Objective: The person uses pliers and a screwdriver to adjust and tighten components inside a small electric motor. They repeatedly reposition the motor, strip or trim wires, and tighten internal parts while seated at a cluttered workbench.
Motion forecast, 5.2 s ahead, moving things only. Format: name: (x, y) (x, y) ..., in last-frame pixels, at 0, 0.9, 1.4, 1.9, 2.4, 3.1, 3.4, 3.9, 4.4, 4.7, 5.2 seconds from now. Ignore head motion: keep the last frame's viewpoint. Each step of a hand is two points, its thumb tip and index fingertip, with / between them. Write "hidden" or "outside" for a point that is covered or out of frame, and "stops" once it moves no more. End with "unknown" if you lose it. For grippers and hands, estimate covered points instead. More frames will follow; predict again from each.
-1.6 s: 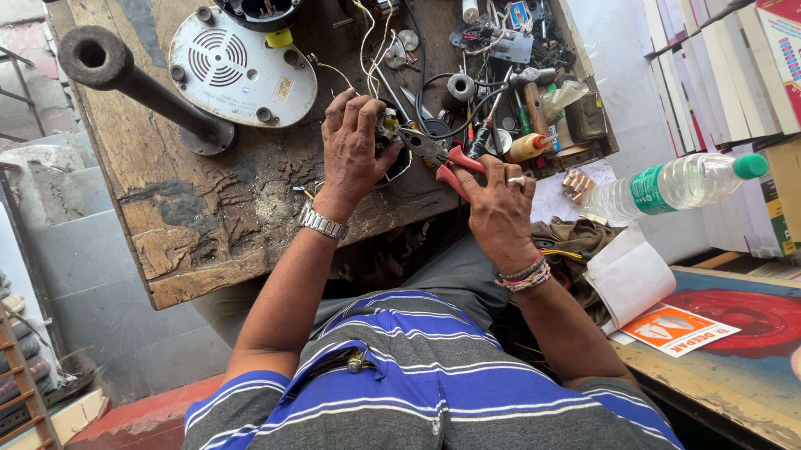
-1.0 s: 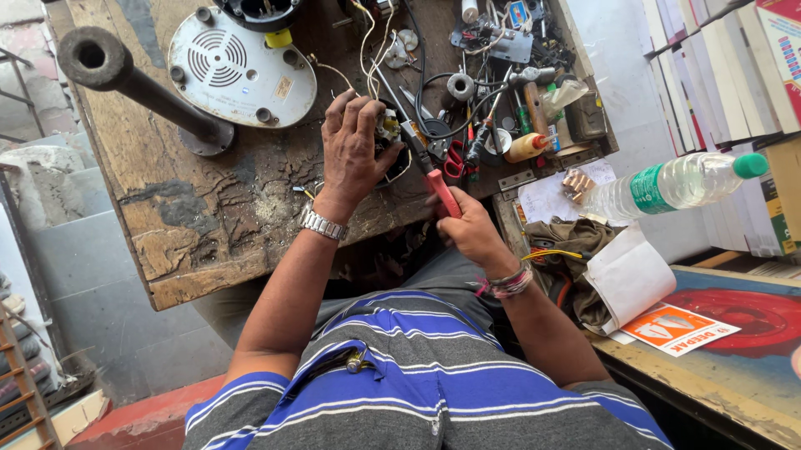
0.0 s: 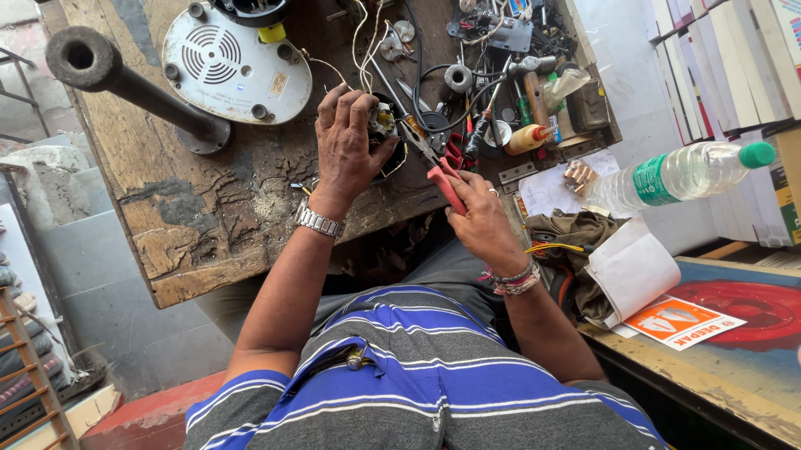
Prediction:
red-handled pliers: (437, 167) (444, 169) (447, 162) (424, 141) (420, 144) (434, 142) (428, 162) (414, 154) (416, 167) stops
right hand: (449, 212)/(443, 171) (469, 207)/(451, 168) (447, 204)/(451, 166) (430, 176)/(429, 144) (418, 177)/(429, 156) (441, 155)/(428, 153) (432, 170)/(425, 178) (413, 185)/(420, 155) (408, 134)/(397, 114) (406, 138)/(392, 118) (412, 145)/(395, 115)

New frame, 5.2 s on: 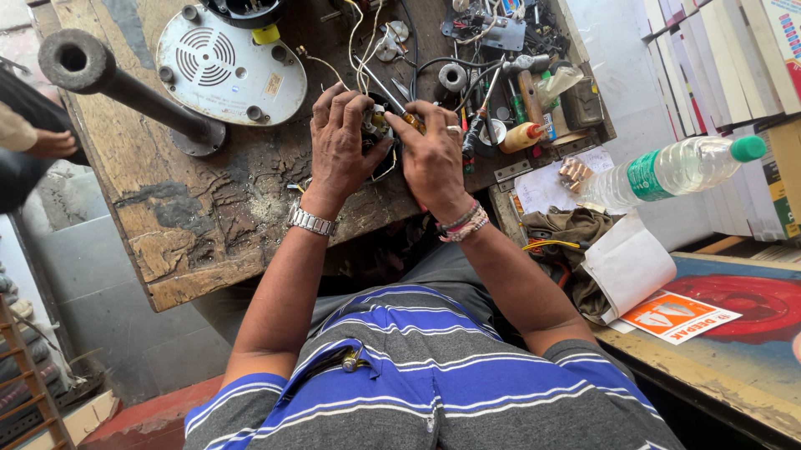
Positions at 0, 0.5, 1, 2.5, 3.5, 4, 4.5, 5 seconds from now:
right hand: (407, 145)/(391, 114) (413, 137)/(411, 121) (398, 122)/(388, 112) (393, 122)/(387, 116) (389, 132)/(387, 120) (387, 126)/(387, 119) (397, 136)/(395, 120) (407, 131)/(393, 120)

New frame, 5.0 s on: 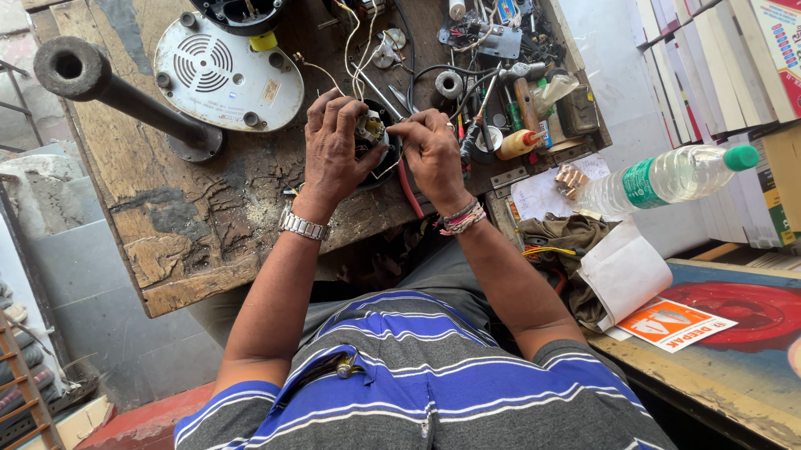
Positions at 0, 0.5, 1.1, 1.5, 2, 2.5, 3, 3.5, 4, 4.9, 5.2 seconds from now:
right hand: (404, 138)/(390, 127) (399, 138)/(402, 128) (385, 130)/(387, 127) (397, 129)/(390, 132) (397, 122)/(393, 135) (392, 128)/(386, 126) (384, 122)/(381, 129) (393, 118)/(387, 117) (392, 133)/(390, 126) (390, 120)/(390, 129) (385, 126)/(382, 130)

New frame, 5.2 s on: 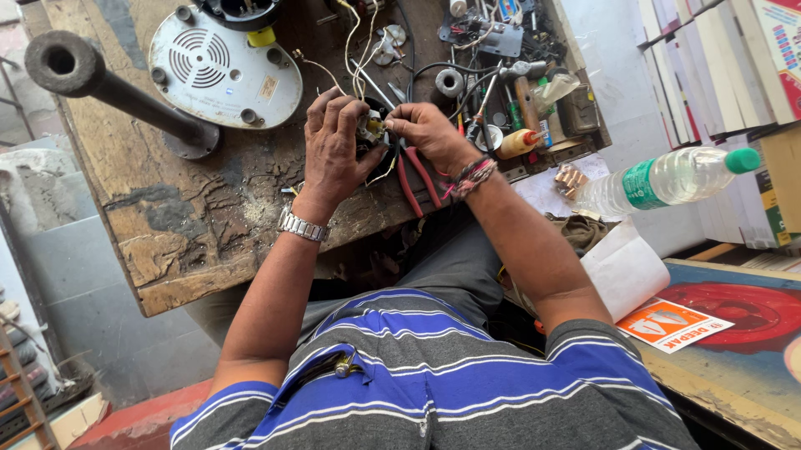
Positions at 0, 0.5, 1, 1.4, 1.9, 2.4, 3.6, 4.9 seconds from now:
right hand: (384, 124)/(381, 128) (413, 119)/(414, 101) (389, 131)/(390, 124) (396, 136)/(389, 120) (391, 121)/(384, 112) (382, 130)/(380, 120) (394, 138)/(397, 129) (380, 143)/(389, 130)

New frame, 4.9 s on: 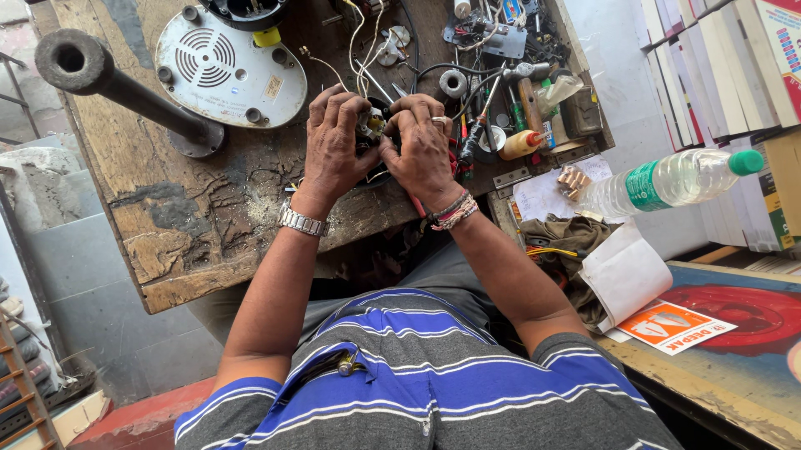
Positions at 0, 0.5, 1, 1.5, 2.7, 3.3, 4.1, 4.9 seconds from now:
red-handled pliers: (414, 188) (412, 163) (423, 166) (450, 157) (411, 202) stops
white motor lead wire: (387, 166) (387, 166) (387, 166) (387, 166) (387, 166) (391, 167) (399, 161) (358, 183)
left hand: (385, 147)/(366, 104) (383, 141)/(364, 104) (391, 135)/(364, 105) (381, 139)/(364, 105) (380, 139)/(362, 105) (385, 140)/(364, 106) (380, 141)/(363, 103) (387, 235)/(388, 219)
right hand: (383, 143)/(392, 130) (402, 202)/(414, 173) (432, 172)/(426, 169) (470, 193)/(456, 173) (399, 139)/(404, 124) (391, 124)/(396, 123) (434, 136)/(429, 121) (406, 241)/(402, 238)

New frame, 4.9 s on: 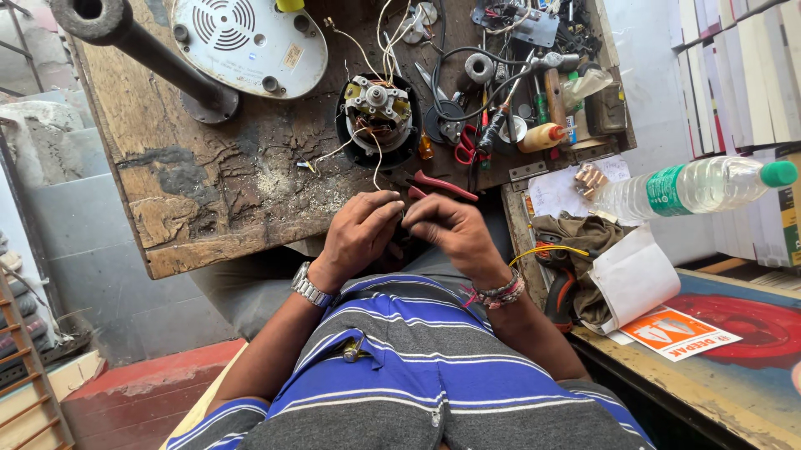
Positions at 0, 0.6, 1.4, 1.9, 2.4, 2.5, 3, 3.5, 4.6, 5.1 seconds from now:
red-handled pliers: (427, 186) (427, 186) (427, 186) (427, 186) (427, 186) (427, 186) (427, 186) (420, 189) (429, 169) (428, 172)
white motor lead wire: (378, 162) (381, 161) (328, 113) (333, 126) (358, 154) (358, 154) (358, 154) hidden hidden hidden
left hand: (398, 218)/(400, 203) (408, 209)/(407, 196) (297, 74)/(296, 72) (290, 96)/(288, 94) (301, 181)/(305, 168) (281, 173)/(281, 158) (362, 128)/(354, 108) (391, 130)/(397, 111) (370, 151)/(369, 123) (367, 152)/(365, 123)
right hand: (416, 227)/(412, 222) (442, 176)/(442, 171) (395, 240)/(387, 232) (402, 236)/(393, 227) (421, 136)/(424, 119) (413, 124)/(417, 107) (405, 118)/(410, 109) (431, 221)/(435, 185) (452, 226)/(447, 217) (459, 228)/(446, 212)

